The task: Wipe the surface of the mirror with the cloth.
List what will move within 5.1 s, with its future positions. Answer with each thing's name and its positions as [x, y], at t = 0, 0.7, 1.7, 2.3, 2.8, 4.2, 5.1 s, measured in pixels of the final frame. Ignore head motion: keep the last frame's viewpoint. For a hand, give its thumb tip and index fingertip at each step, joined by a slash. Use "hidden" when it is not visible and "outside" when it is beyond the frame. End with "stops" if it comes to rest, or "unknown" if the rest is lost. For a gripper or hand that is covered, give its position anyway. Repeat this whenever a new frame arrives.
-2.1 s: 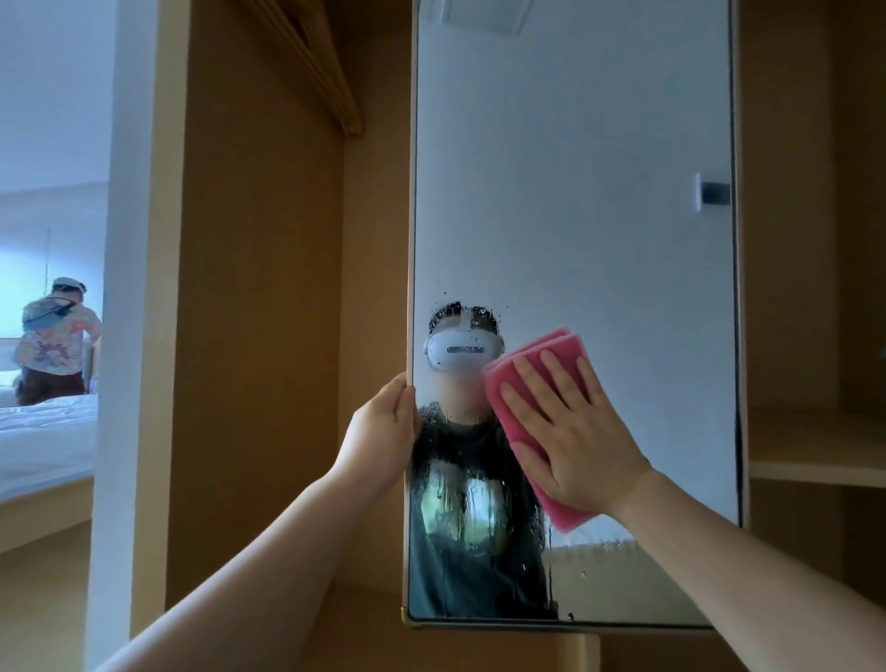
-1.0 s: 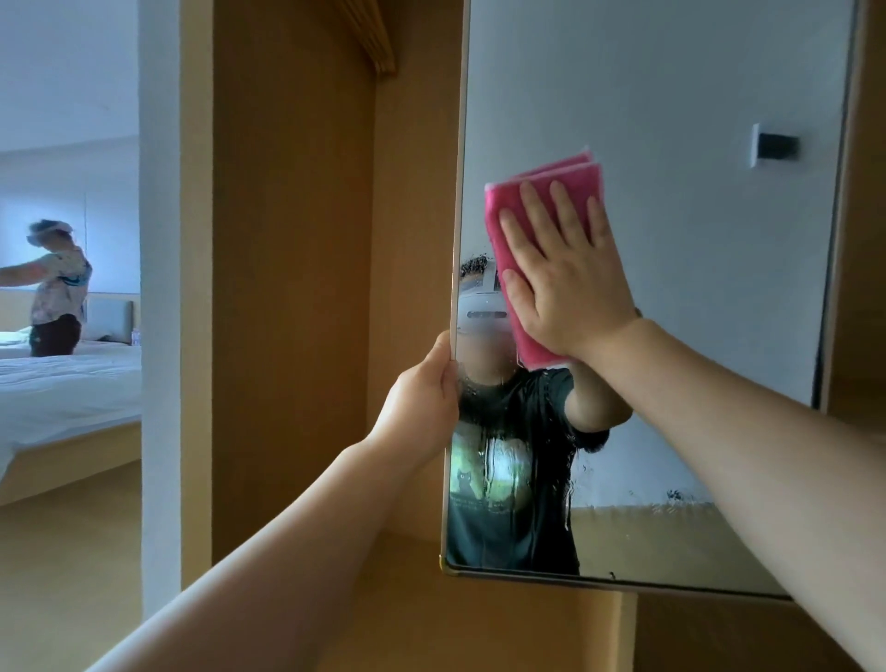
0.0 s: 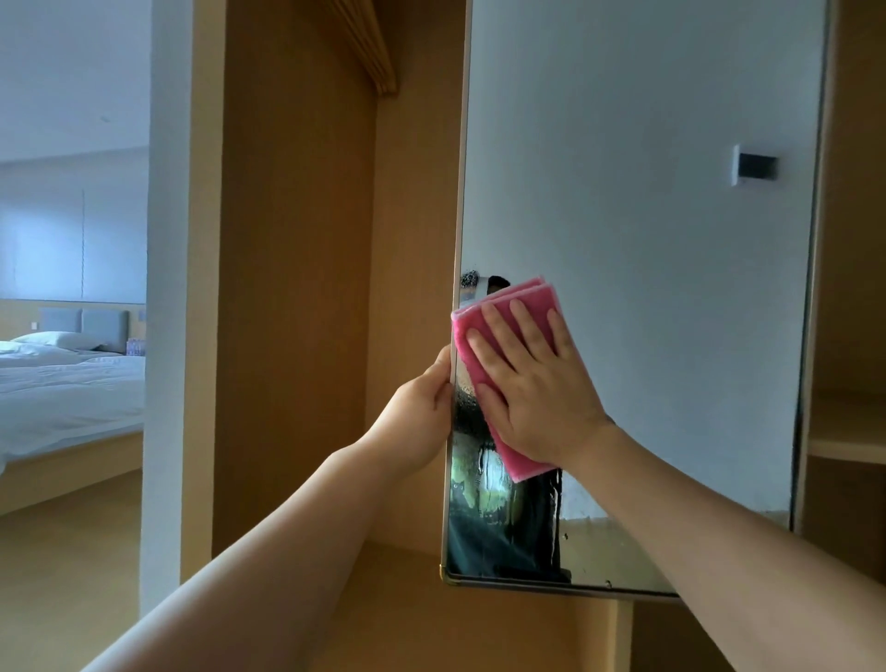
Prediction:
pink cloth: [514, 374] [510, 238] [495, 493] [506, 521] [581, 520] [747, 534] [735, 461]
left hand: [449, 385]/[480, 337] [447, 390]/[482, 346] [442, 414]/[470, 400] [444, 430]/[477, 448] [443, 430]/[456, 456] [438, 432]/[449, 458] [455, 295]/[482, 296]
right hand: [478, 377]/[472, 322] [466, 243]/[475, 192] [452, 501]/[460, 443] [476, 535]/[480, 476] [545, 527]/[552, 467] [719, 527]/[761, 486] [746, 390]/[731, 408]

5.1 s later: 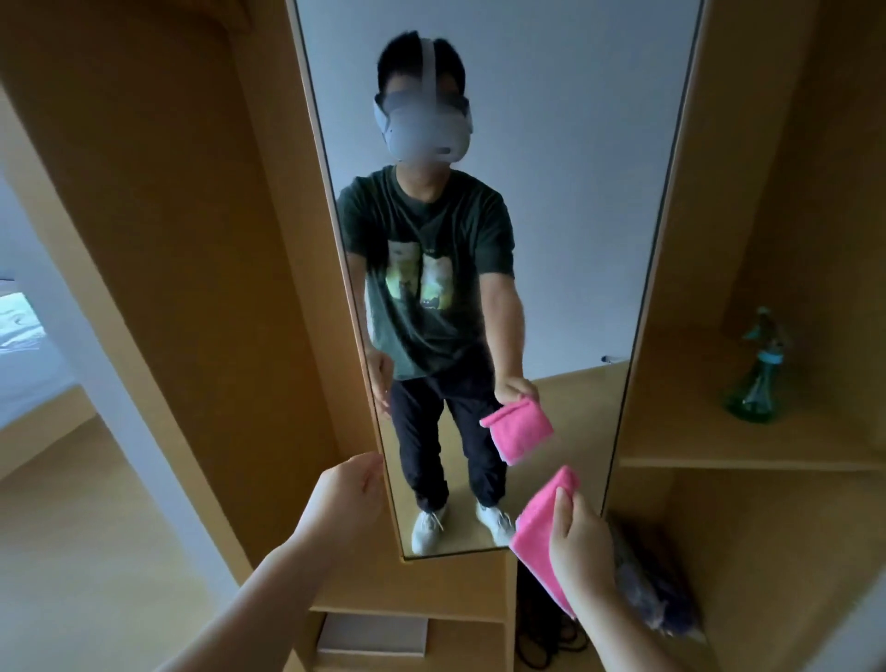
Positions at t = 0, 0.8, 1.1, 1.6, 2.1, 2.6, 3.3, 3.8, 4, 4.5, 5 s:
pink cloth: [548, 538] [752, 415] [665, 376] [410, 253] [445, 100] outside outside outside outside outside outside
left hand: [377, 470]/[396, 463] [766, 486]/[832, 333] [602, 341]/[674, 305] [400, 156]/[398, 161] [396, 27]/[380, 36] outside outside outside outside outside outside
right hand: [560, 493]/[558, 485] [717, 260]/[675, 352] [651, 296]/[615, 310] [405, 211]/[390, 179] [470, 116]/[454, 80] outside outside outside outside outside outside

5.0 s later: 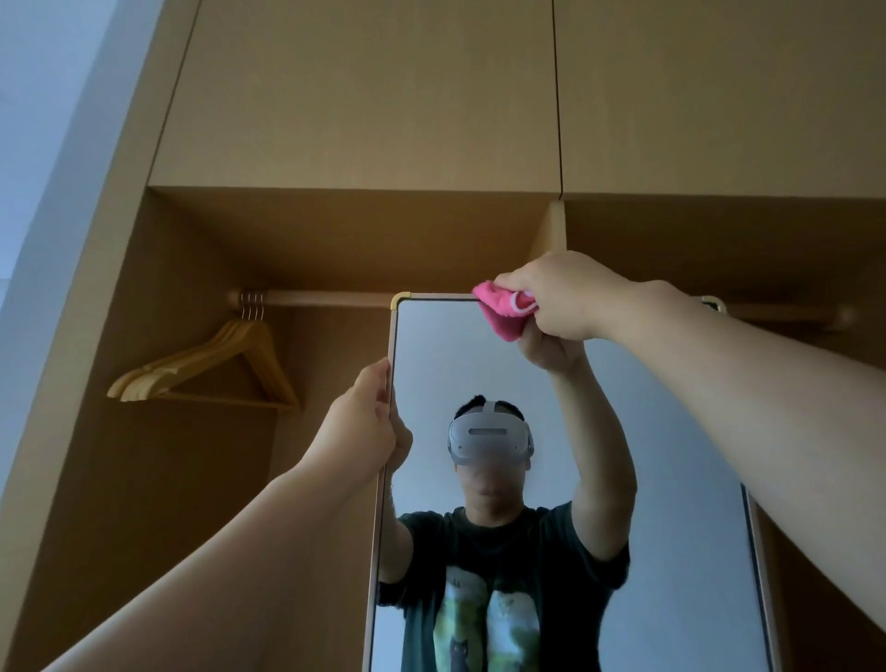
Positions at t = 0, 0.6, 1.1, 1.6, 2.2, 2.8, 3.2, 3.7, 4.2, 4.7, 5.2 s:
pink cloth: [505, 301] [575, 301] [627, 302] [658, 304] [713, 311] [734, 384] [743, 428] [755, 502] [761, 575] [767, 641] outside
left hand: [378, 396]/[385, 356] [383, 398]/[383, 357] [387, 406]/[392, 361] [382, 402]/[383, 359] [387, 403]/[400, 378] [387, 438]/[401, 444] [379, 469]/[400, 457] [379, 527]/[390, 493] [366, 594]/[382, 570] outside/[374, 621] outside
right hand: [541, 305]/[505, 308] [608, 309]/[570, 313] [654, 321]/[619, 315] [682, 320]/[660, 308] [722, 354]/[711, 292] [728, 428]/[722, 357] [739, 476]/[730, 397] [741, 556]/[740, 475] [731, 607]/[736, 540] outside/[752, 596] outside/[764, 658]

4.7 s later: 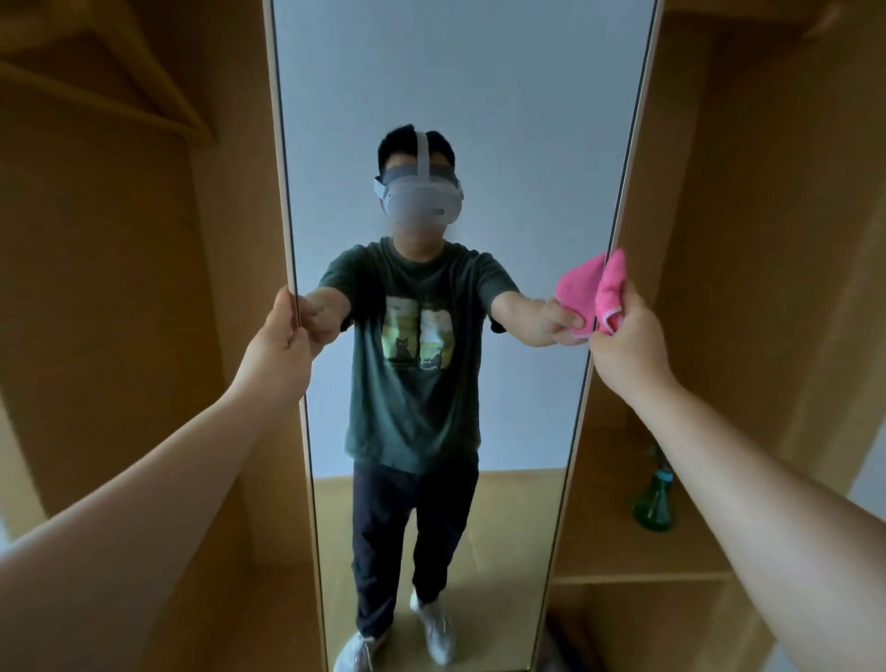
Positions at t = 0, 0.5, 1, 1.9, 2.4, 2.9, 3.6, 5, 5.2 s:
pink cloth: [611, 291] [602, 333] [596, 382] [581, 466] [575, 499] [567, 537] [561, 588] [548, 663] [550, 668]
left hand: [299, 324]/[300, 289] [290, 455]/[330, 412] [297, 496]/[334, 448] [298, 603]/[310, 547] [313, 616]/[326, 554] [315, 626]/[338, 552] [310, 626]/[332, 553] [315, 657]/[329, 592] [303, 657]/[321, 634]
right hand: [586, 320]/[612, 264] [578, 363]/[606, 304] [576, 413]/[598, 357] [567, 497]/[578, 444] [562, 530]/[573, 476] [559, 574]/[560, 537] [556, 624]/[553, 586] outside/[545, 652] outside/[547, 670]

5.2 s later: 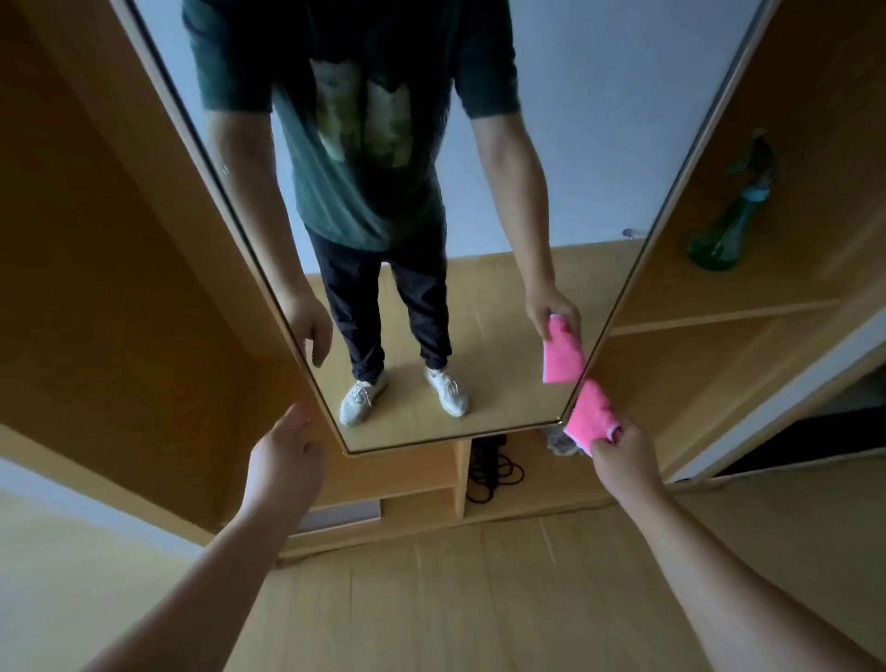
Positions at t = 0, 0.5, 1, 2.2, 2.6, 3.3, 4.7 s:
pink cloth: [591, 417] [543, 304] outside hidden hidden hidden hidden
left hand: [308, 443]/[324, 419] [380, 347]/[396, 323] unknown
right hand: [602, 448]/[587, 419] [564, 345]/[539, 335] unknown

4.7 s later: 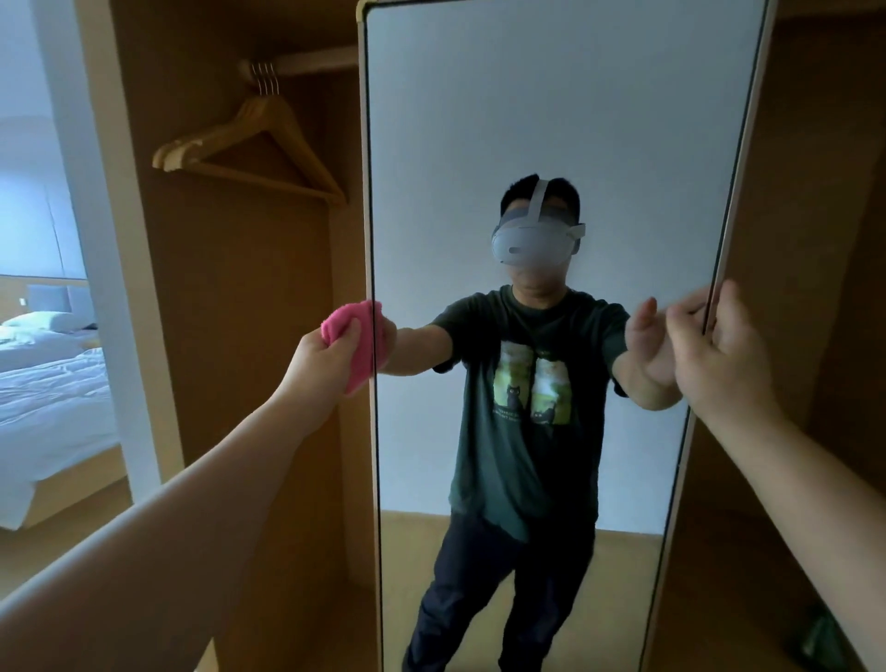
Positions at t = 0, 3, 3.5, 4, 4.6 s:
pink cloth: [349, 344] [366, 601] [369, 632] [371, 664] outside
left hand: [355, 314]/[361, 322] [376, 587]/[389, 587] [376, 612]/[390, 620] [378, 645]/[386, 638] outside
right hand: [674, 304]/[707, 281] [638, 657]/[650, 623] outside/[642, 647] outside outside

